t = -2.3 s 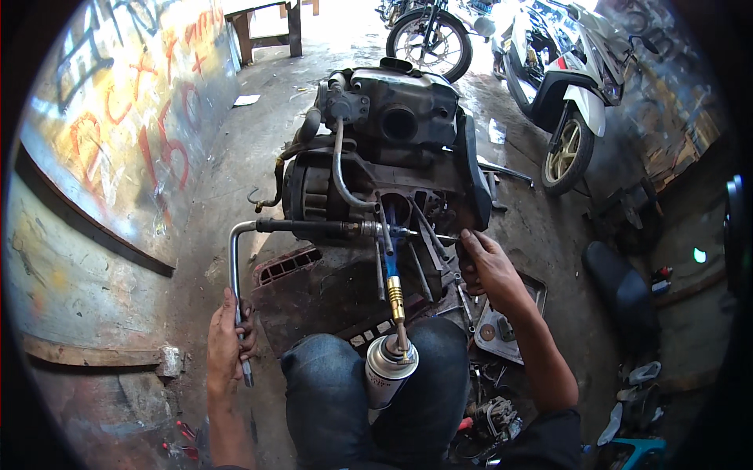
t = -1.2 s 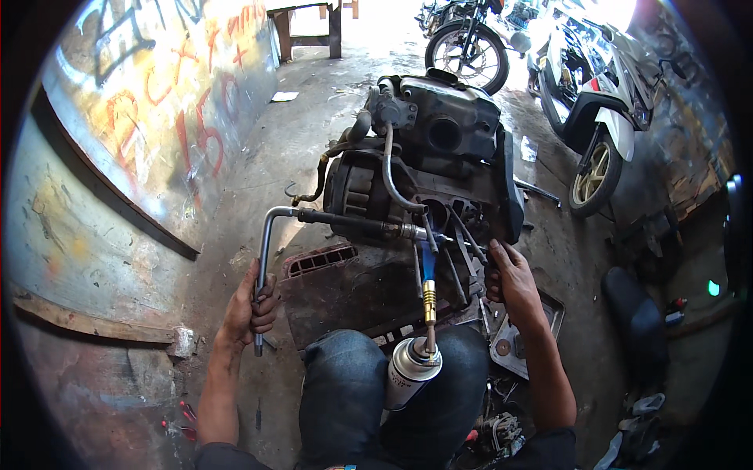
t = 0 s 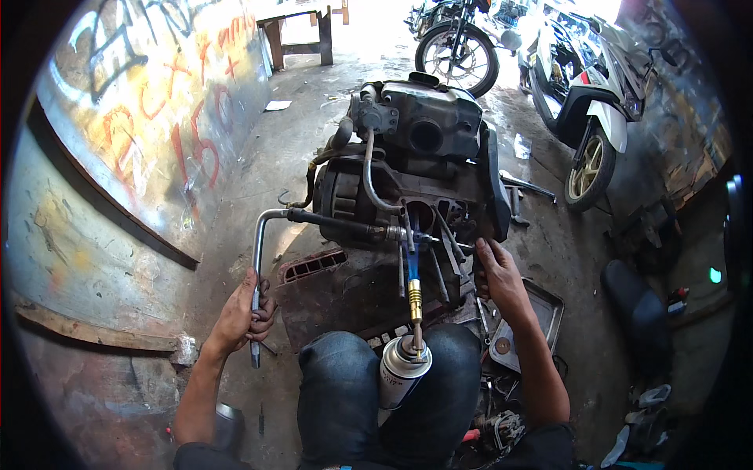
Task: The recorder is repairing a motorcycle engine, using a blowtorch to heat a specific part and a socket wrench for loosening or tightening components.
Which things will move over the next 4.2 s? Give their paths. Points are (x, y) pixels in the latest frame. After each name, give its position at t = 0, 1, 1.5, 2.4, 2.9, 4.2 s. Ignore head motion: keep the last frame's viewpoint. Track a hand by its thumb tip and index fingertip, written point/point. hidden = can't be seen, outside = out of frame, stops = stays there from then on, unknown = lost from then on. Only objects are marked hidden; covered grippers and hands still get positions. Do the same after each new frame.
silver L-shaped socket wrench: (256, 277) (256, 277) (259, 272) (266, 267) (272, 260) (228, 284)
left hand: (249, 268)/(261, 297) (252, 279)/(259, 302) (249, 285)/(266, 304) (255, 285)/(275, 295) (261, 269)/(285, 273) (250, 239)/(250, 258)

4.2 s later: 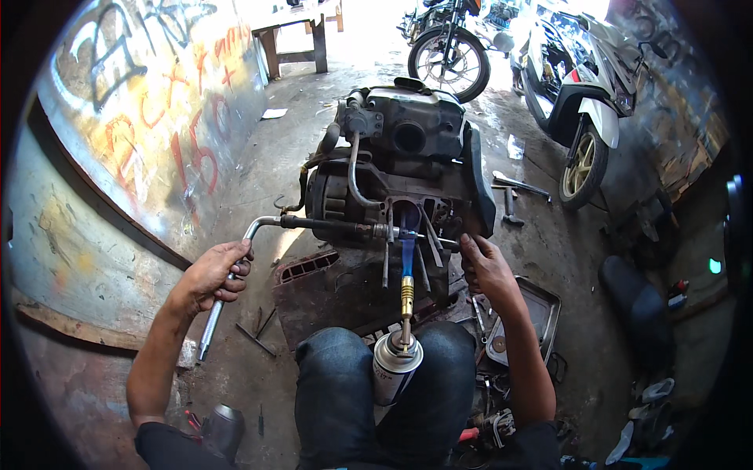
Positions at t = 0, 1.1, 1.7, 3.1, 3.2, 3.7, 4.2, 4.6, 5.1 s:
silver L-shaped socket wrench: (225, 283) (256, 257) (237, 248) (219, 338) (201, 326) (218, 270) (263, 241) (270, 242) (276, 241)
black socket extension bar: (320, 224) (320, 223) (279, 222) (240, 321) (225, 308) (255, 250) (306, 225) (318, 228) (320, 225)
left hand: (245, 240)/(245, 259) (260, 211)/(268, 230) (249, 217)/(240, 231) (213, 318)/(210, 326) (198, 305)/(199, 314) (218, 241)/(219, 252) (271, 208)/(267, 225) (282, 208)/(276, 225) (287, 208)/(283, 218)

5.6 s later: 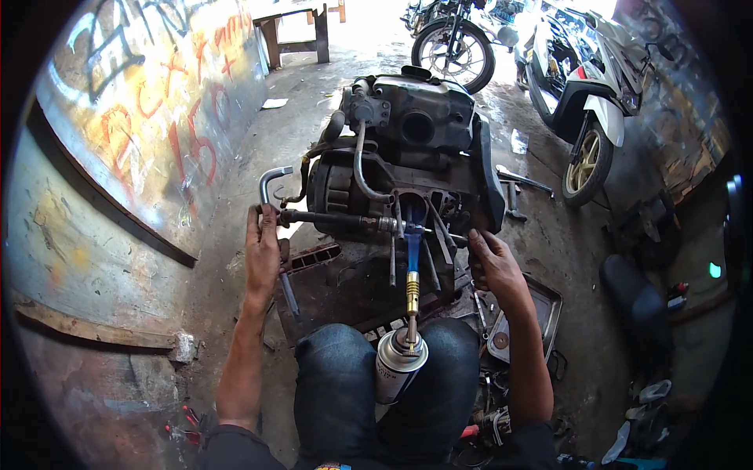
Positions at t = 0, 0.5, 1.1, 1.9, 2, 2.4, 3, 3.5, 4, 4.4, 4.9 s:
silver L-shaped socket wrench: (271, 239) (203, 213) (220, 208) (232, 210) (228, 209) (224, 211) (233, 204) (222, 213) (230, 219) (220, 224) (218, 219)
left hand: (267, 207)/(279, 217) (166, 193)/(181, 198) (183, 197)/(197, 200) (189, 205)/(208, 203) (187, 202)/(206, 200) (186, 203)/(205, 206) (203, 192)/(215, 195) (166, 154)/(185, 195) (220, 212)/(205, 233) (203, 251)/(184, 238) (207, 228)/(189, 225)

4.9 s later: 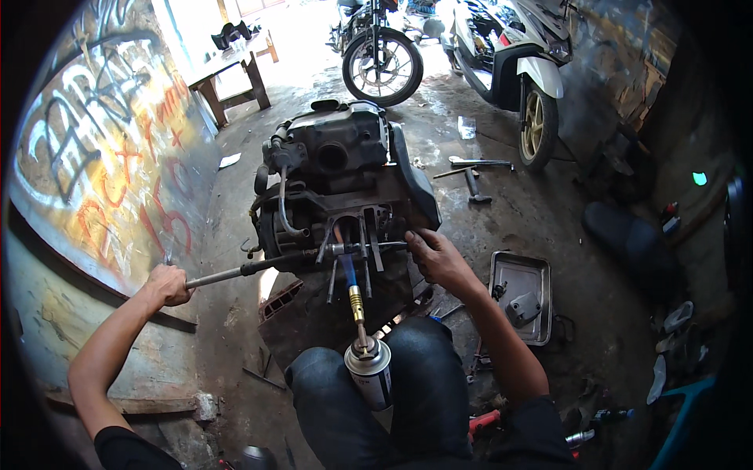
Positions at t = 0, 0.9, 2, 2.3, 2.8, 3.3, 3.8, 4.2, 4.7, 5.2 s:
silver L-shaped socket wrench: (200, 282) (194, 282) (204, 274) (204, 277) (202, 280) (248, 370) (268, 400) (282, 394) stops
black socket extension bar: (278, 261) (278, 258) (288, 256) (286, 257) (282, 258) (221, 291) (202, 277) stops
thin L-shaped metal wrench: (392, 243) (391, 242) (398, 241) (395, 241) (396, 241) (396, 243) (396, 243) (400, 244) (395, 245) (408, 245)
left hand: (193, 292)/(177, 294) (192, 278)/(177, 286) (254, 272)/(250, 263) (251, 272)/(246, 264) (253, 274)/(245, 264) (226, 280)/(224, 295) (255, 354)/(256, 361) (208, 229)/(214, 225) (274, 128)/(282, 124) (274, 132)/(280, 131)
right hand: (410, 234)/(411, 251) (410, 233)/(414, 249) (414, 233)/(418, 250) (413, 233)/(413, 250) (413, 233)/(414, 249) (413, 236)/(411, 249) (414, 236)/(412, 250) (415, 237)/(413, 250) (415, 236)/(409, 247) (438, 238)/(421, 250)

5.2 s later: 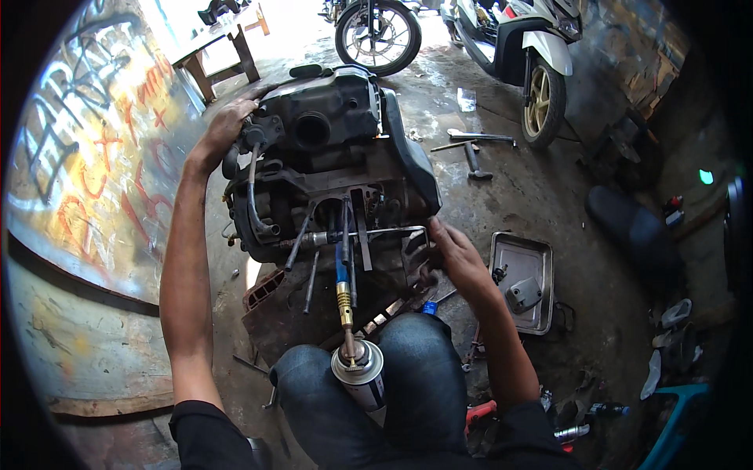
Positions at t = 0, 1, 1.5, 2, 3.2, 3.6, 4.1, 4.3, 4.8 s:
right hand: (435, 222)/(415, 234) (425, 243)/(423, 237) (445, 244)/(449, 244) (425, 222)/(419, 218) (439, 213)/(433, 207) (437, 216)/(432, 210) (446, 220)/(443, 215) (442, 218)/(439, 213) (438, 232)/(437, 228)

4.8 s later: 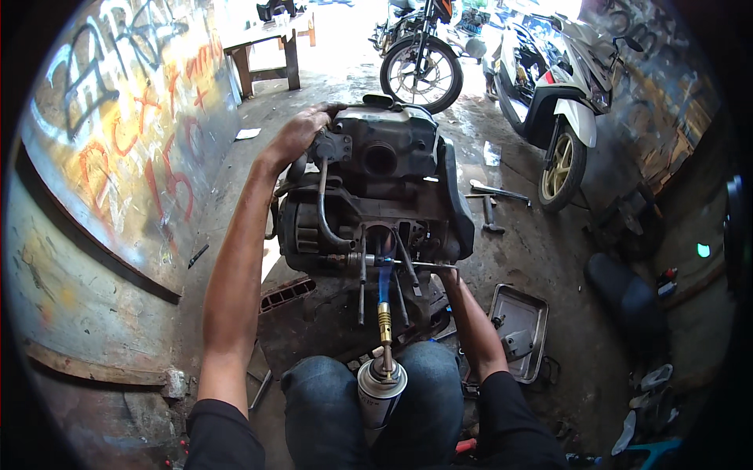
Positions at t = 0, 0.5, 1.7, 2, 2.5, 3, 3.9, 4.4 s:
right hand: (445, 275)/(443, 271) (443, 271)/(441, 268) (438, 257)/(432, 255) (434, 261)/(430, 256) (435, 265)/(432, 253) (431, 270)/(427, 268) (444, 255)/(438, 252) (429, 261)/(428, 258)

